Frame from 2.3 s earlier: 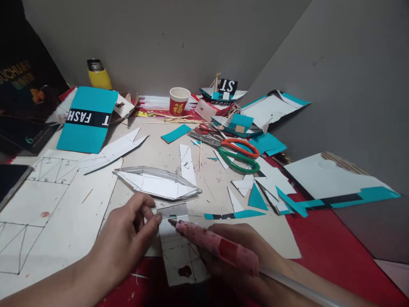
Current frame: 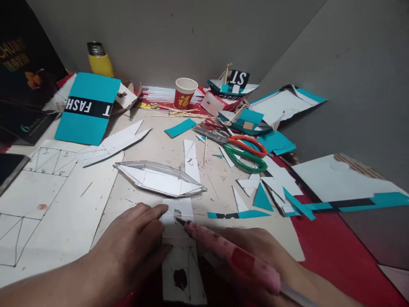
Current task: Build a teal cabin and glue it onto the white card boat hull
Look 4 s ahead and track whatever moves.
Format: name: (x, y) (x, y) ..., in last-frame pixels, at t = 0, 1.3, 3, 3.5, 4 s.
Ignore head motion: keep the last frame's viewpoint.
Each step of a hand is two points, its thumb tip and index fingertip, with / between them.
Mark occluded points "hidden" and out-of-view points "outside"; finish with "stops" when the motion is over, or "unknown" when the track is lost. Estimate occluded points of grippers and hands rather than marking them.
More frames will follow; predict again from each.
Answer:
pink hot glue gun: (230, 253) (303, 235) hidden (338, 224) (254, 205)
white card strip with two holes: (180, 252) (185, 252) (193, 250) (197, 251) (186, 248)
left hand: (161, 240)/(160, 241) (169, 241)/(174, 236) (188, 219)/(190, 219) (187, 220)/(191, 218) (164, 217)/(168, 214)
right hand: (213, 257)/(187, 229) (252, 238)/(228, 203) unknown

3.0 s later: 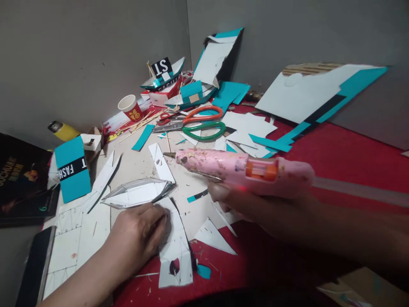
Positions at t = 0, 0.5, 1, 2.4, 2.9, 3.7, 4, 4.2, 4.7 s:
pink hot glue gun: hidden (229, 177) (209, 180) (201, 177) stops
white card strip with two holes: (176, 243) (176, 243) (173, 244) (174, 242) (171, 244) stops
left hand: (162, 220)/(170, 218) (161, 222)/(164, 219) (147, 227)/(150, 223) (156, 222)/(160, 224) (157, 222)/(162, 228) (156, 224)/(161, 229) (155, 225)/(162, 231) (155, 225)/(164, 225) (157, 242)/(162, 236)

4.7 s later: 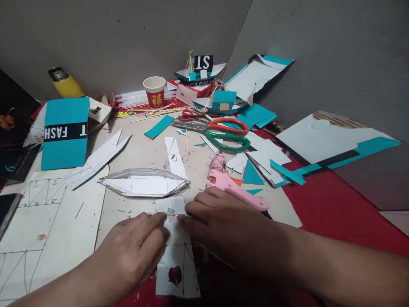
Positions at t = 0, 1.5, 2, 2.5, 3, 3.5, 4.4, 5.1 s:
white card strip with two holes: (176, 247) (176, 247) (175, 245) (168, 241) (168, 264) (171, 278) (196, 290) (173, 253)
short thin wooden stick: (79, 210) (79, 210) (79, 210) hidden hidden hidden (195, 260) hidden
left hand: (158, 239)/(166, 234) (162, 238)/(164, 240) (156, 239)/(158, 242) (76, 235)/(85, 234) (65, 225)/(59, 233) (72, 217)/(74, 224) (203, 271)/(178, 233) (167, 216)/(165, 210)
right hand: (191, 229)/(188, 228) (196, 237)/(193, 241) (193, 239)/(193, 241) (189, 234)/(188, 246) (193, 241)/(195, 260) (218, 241)/(210, 242) (223, 259)/(205, 245) (210, 209)/(222, 223)

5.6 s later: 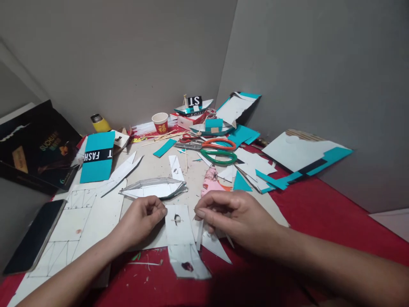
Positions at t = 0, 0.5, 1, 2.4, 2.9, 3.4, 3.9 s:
pink hot glue gun: (212, 182) (212, 182) (212, 182) (230, 228) (217, 231) (212, 227) (213, 228)
white card strip with two holes: (182, 241) (171, 245) (173, 251) (182, 243) stops
left hand: (169, 209)/(163, 219) (155, 216)/(151, 233) (176, 223)/(171, 230) (171, 223)/(173, 227) (173, 218)/(176, 219) (173, 216)/(179, 212) (173, 215)/(179, 210)
right hand: (199, 211)/(199, 219) (180, 232)/(173, 233) (187, 243)/(176, 237) (219, 246)/(207, 229) (208, 242)/(209, 236) (203, 238)/(203, 237) (204, 236)/(218, 243)

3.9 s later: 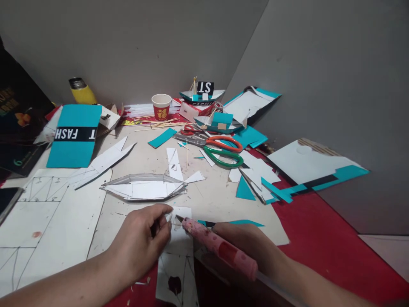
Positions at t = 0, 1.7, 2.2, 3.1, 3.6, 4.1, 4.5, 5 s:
pink hot glue gun: (219, 246) (237, 260) (225, 258) (229, 267) (265, 231) (241, 201) (219, 198) (200, 198)
white card strip with two holes: (177, 257) (181, 258) (181, 257) (180, 259) (194, 262) (184, 256) (188, 259) (176, 255)
short thin wooden stick: hidden (168, 227) (169, 226) hidden hidden hidden (180, 228) (179, 225)
left hand: (166, 221)/(174, 215) (166, 227)/(163, 228) (168, 231)/(166, 229) (168, 234)/(170, 233) (177, 231)/(176, 239) (170, 229)/(169, 236) (173, 233)/(172, 242) (176, 230)/(177, 233)
right hand: (204, 251)/(217, 259) (209, 266)/(196, 249) (204, 263)/(198, 258) (216, 284)/(189, 240) (230, 242)/(206, 211) (221, 214)/(208, 183) (206, 217)/(199, 204) (192, 215)/(182, 199)

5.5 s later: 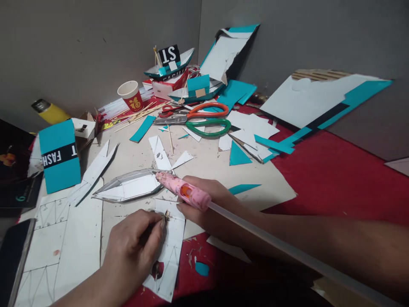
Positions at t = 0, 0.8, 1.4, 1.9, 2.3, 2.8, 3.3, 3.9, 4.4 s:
pink hot glue gun: (182, 189) (177, 202) (176, 204) (175, 206) stops
white card strip with two holes: (169, 250) (166, 256) (165, 255) (165, 254) (165, 255) (163, 257) stops
left hand: (159, 223)/(162, 226) (161, 225)/(163, 231) (161, 223)/(163, 232) (161, 224)/(162, 232) (162, 223)/(162, 232) (155, 224)/(155, 231) (152, 240)/(158, 239) (157, 224)/(157, 230) (161, 224)/(157, 239)
right hand: (181, 202)/(178, 203) (176, 215)/(179, 211) (177, 215)/(187, 211) (178, 216)/(187, 213) (181, 222)/(189, 216) (177, 218)/(181, 213) (178, 217)/(184, 215) (175, 219)/(180, 214) (176, 220)/(182, 215)

